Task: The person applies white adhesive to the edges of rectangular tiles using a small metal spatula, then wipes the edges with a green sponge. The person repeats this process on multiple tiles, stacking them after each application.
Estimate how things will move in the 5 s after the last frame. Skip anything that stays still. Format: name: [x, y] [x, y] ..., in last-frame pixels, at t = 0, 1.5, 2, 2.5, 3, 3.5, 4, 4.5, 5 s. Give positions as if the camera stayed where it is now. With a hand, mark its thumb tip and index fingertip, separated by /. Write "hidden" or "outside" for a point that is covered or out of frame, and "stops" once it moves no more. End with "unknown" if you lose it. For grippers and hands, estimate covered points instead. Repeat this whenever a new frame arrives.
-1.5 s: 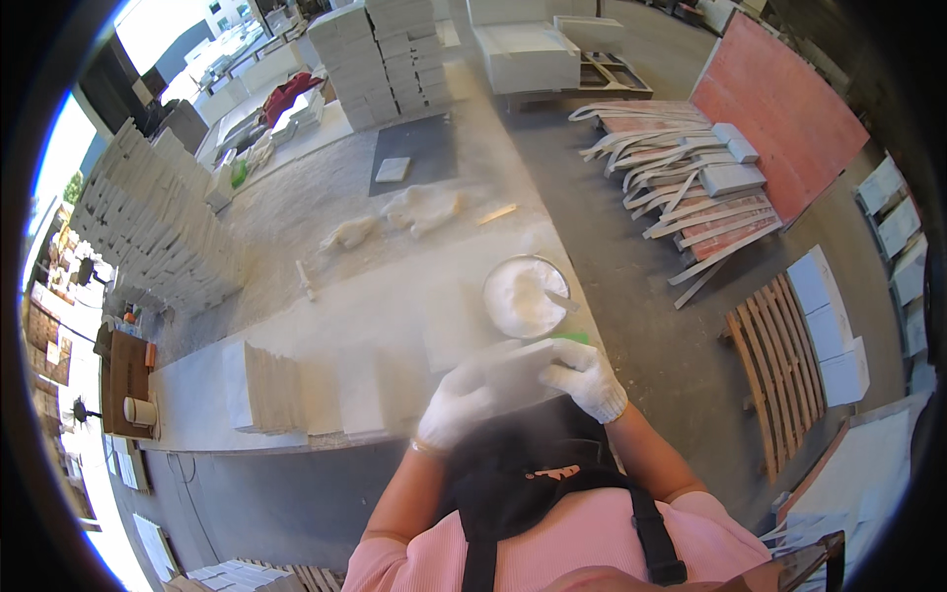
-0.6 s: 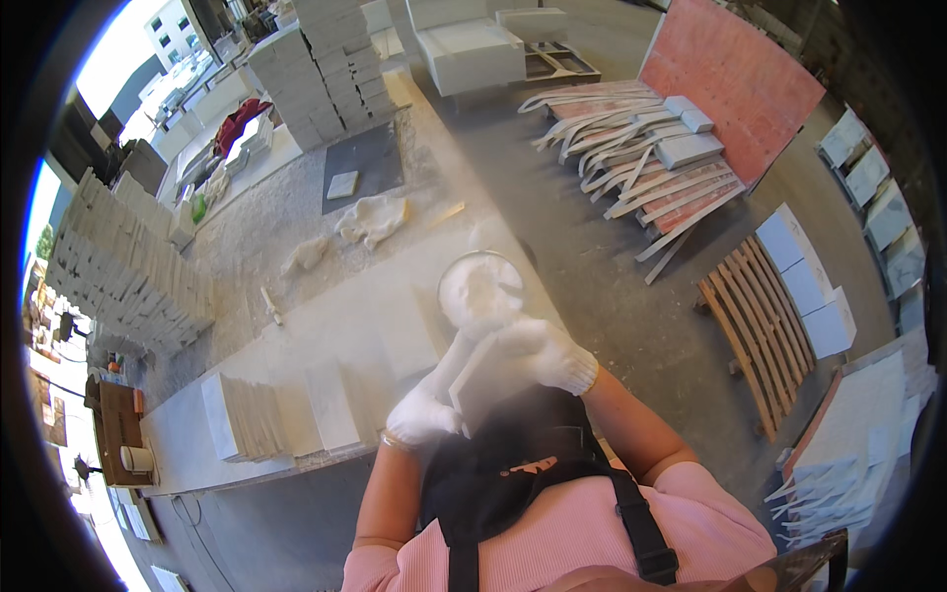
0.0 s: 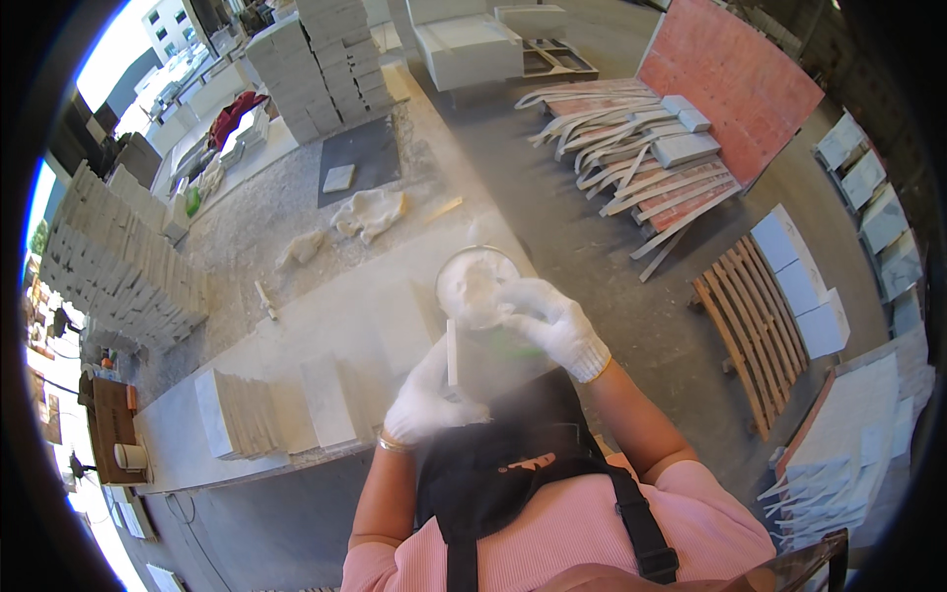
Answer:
white rectangular marble tile: [456, 360] [370, 319] [367, 313] [395, 322] hidden hidden hidden hidden [392, 301]
stool with orange seat: hidden [605, 484] [600, 484] [605, 506] [613, 504] [624, 503] [637, 510] [638, 496] [638, 496]
left hand: [491, 416]/[464, 322] [358, 310]/[365, 288] [359, 308]/[364, 287] [415, 312]/[427, 289] [544, 344]/[551, 327] [568, 356]/[572, 334] [565, 350]/[573, 329] [474, 294]/[500, 284] [373, 287]/[381, 270]
right hand: [506, 325]/[501, 297] [625, 428]/[632, 419] [622, 426]/[629, 422] [624, 430]/[625, 436] [622, 424]/[622, 428] [640, 407]/[641, 402] [655, 399]/[658, 391] [666, 341]/[665, 326] [595, 407]/[583, 389]

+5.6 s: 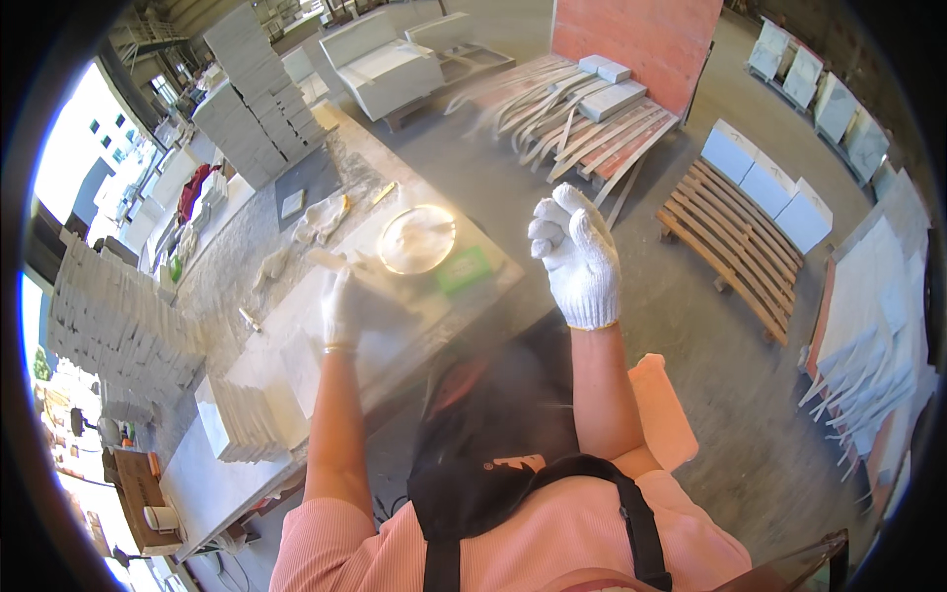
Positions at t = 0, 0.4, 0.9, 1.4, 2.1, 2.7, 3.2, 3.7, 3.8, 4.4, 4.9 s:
white rectangular marble tile: [363, 287] [366, 286] [365, 283] [365, 286] [368, 286] [358, 291] [358, 290] [367, 286] [368, 287] [370, 282] [399, 281]
left hand: [341, 272]/[345, 259] [351, 276]/[350, 260] [355, 276]/[350, 259] [368, 288]/[355, 267] [381, 289]/[372, 271] [341, 288]/[339, 271] [345, 284]/[341, 272] [366, 285]/[353, 266] [370, 288]/[353, 266] [397, 296]/[371, 263] [427, 303]/[388, 261]
right hand: [582, 221]/[558, 197] [520, 304]/[502, 292] [514, 299]/[497, 288] [484, 264]/[464, 256] [411, 265]/[395, 281] [497, 287]/[464, 284] [515, 262]/[492, 256] [479, 229]/[486, 208] [470, 230]/[480, 208] [457, 233]/[459, 221] [465, 219]/[462, 213]

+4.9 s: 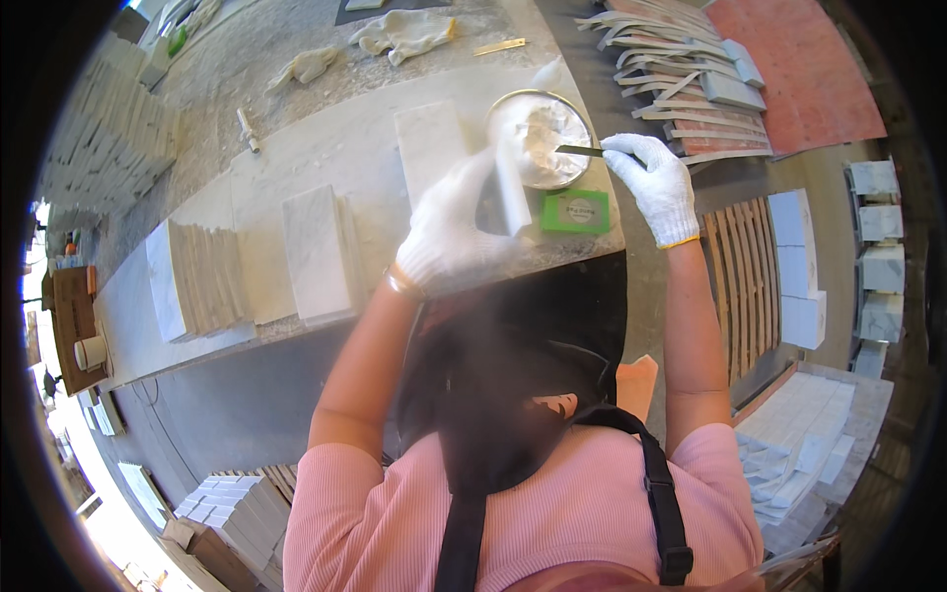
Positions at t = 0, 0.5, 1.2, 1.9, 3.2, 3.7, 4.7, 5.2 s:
white rectangular marble tile: [507, 188] [505, 198] [484, 191] [479, 207] [544, 219] [561, 177] stops
small metal spatula blade: [580, 151] [575, 159] [583, 167] [572, 160] [579, 138] [605, 113] [588, 114] [590, 116]
left hand: [533, 240]/[501, 150] [523, 236]/[498, 155] [517, 243]/[491, 151] [490, 253]/[490, 172] [545, 217]/[541, 202] [564, 179]/[564, 162] stops
right hand: [612, 155]/[609, 143] [601, 163]/[595, 150] [616, 171]/[610, 156] [597, 165]/[591, 154] [604, 141]/[593, 134] [642, 124]/[630, 113] [624, 129]/[615, 111] [627, 132]/[618, 113]

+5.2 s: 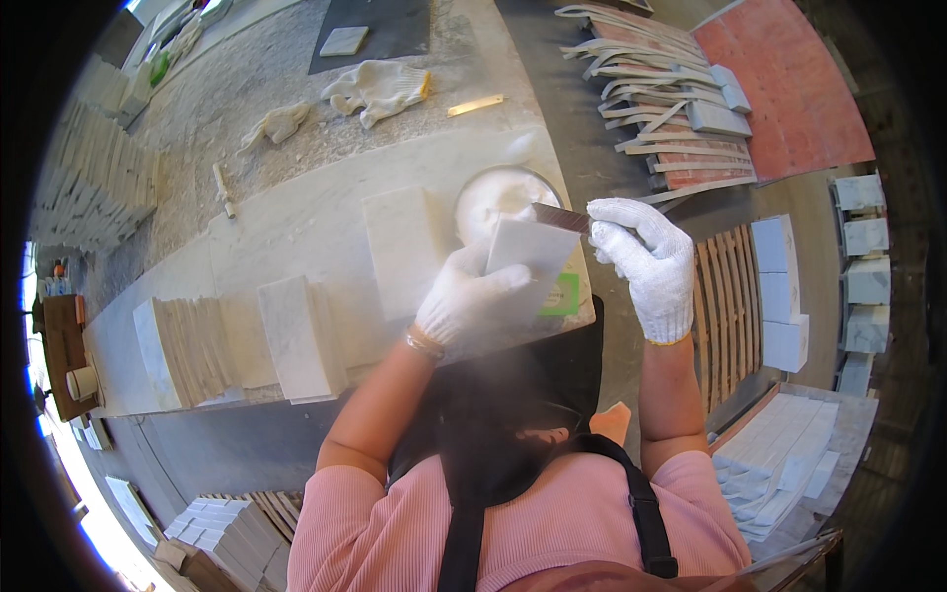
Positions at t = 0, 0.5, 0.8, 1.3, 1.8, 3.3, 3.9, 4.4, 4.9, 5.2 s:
white rectangular marble tile: [527, 271] [527, 267] [528, 270] [538, 281] [536, 288] [501, 286] [516, 285] [516, 292] stops
small metal spatula blade: [561, 218] [566, 212] [567, 205] [542, 235] [525, 233] [547, 216] stops
small white squeeze bottle of glue: [519, 148] [519, 148] [519, 148] [519, 148] [519, 148] [537, 134] [591, 239] [594, 258] [590, 265] [589, 267]
left hand: [527, 273]/[530, 248] [527, 275]/[531, 250] [527, 278]/[533, 254] [528, 295]/[537, 266] [530, 300]/[539, 268] [491, 295]/[499, 267] [506, 300]/[519, 266] [506, 310]/[521, 273] stops
right hand: [599, 230]/[591, 206] [604, 224]/[598, 203] [611, 212]/[602, 195] [577, 213]/[558, 208] [556, 216]/[540, 208] [523, 143]/[527, 134] [591, 261]/[574, 211] [594, 276]/[578, 236] [594, 285]/[579, 244] [593, 287]/[575, 245]

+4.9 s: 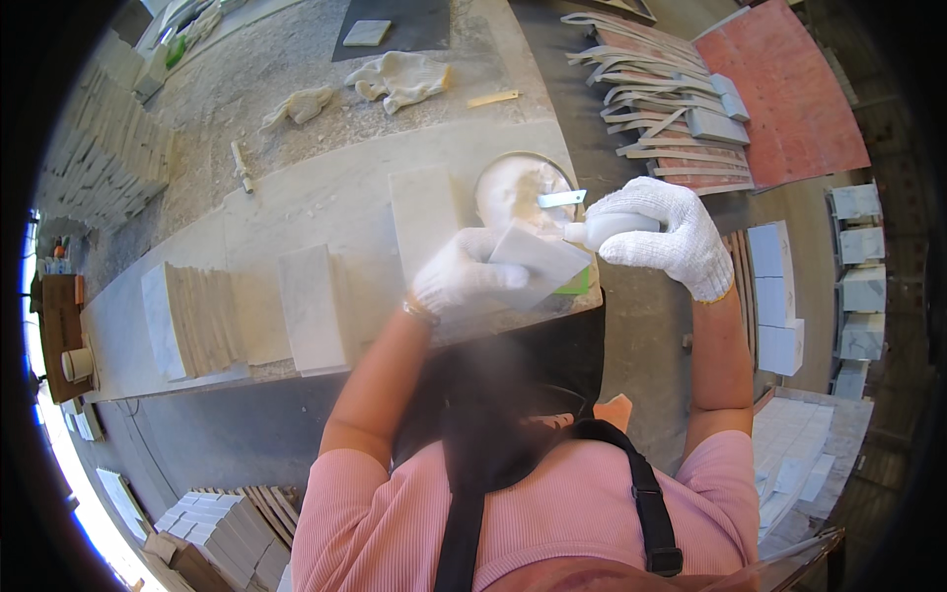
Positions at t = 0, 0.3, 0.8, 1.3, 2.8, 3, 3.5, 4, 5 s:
white rectangular marble tile: [536, 266] [536, 267] [536, 272] [540, 267] [524, 287] stops
small white squeeze bottle of glue: [610, 229] [609, 230] [605, 228] [607, 162] [540, 135] stops
left hand: [524, 283]/[537, 254] [524, 285]/[536, 255] [526, 287]/[539, 256] [529, 280]/[537, 251] [520, 274]/[521, 272] stops
right hand: [610, 253]/[596, 217] [609, 254]/[593, 217] [603, 253]/[588, 221] [607, 183]/[599, 153] [579, 196]/[573, 187] [570, 203]/[563, 195] [586, 216]/[577, 204] [594, 217]/[589, 203] [587, 213]/[578, 201]

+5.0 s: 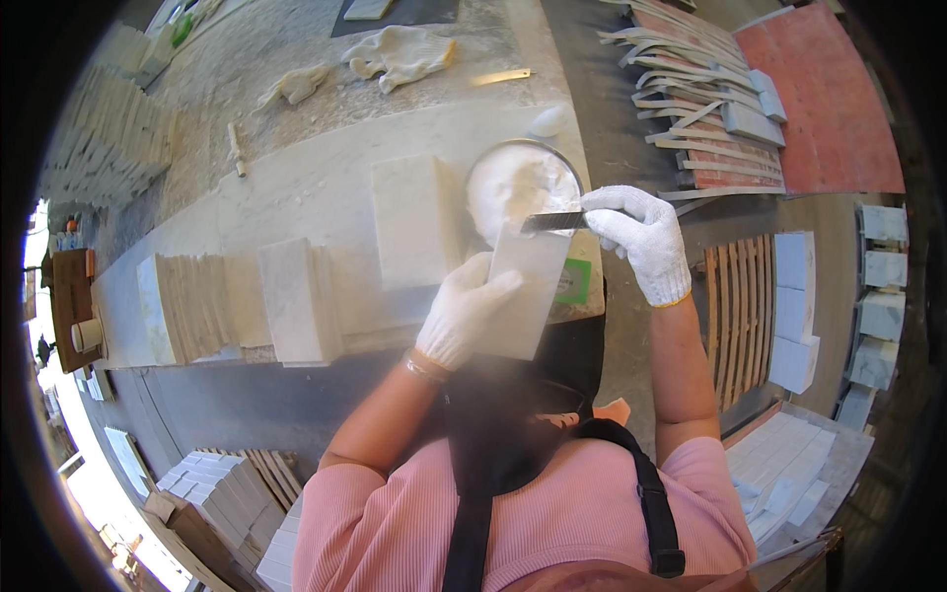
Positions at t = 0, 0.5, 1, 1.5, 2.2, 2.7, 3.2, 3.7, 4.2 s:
small metal spatula blade: [555, 222] [565, 200] stops
small white squeeze bottle of glue: [546, 121] [546, 121] [549, 120] [602, 216] [589, 235] [587, 234] [587, 232] [603, 196] [546, 111]
right hand: [591, 216]/[583, 201] [587, 194]/[583, 182] [549, 133]/[555, 111] [601, 234]/[597, 197] [586, 253]/[581, 225] [585, 253]/[581, 224] [582, 252]/[578, 222] [604, 209]/[597, 177] [546, 125]/[547, 100]

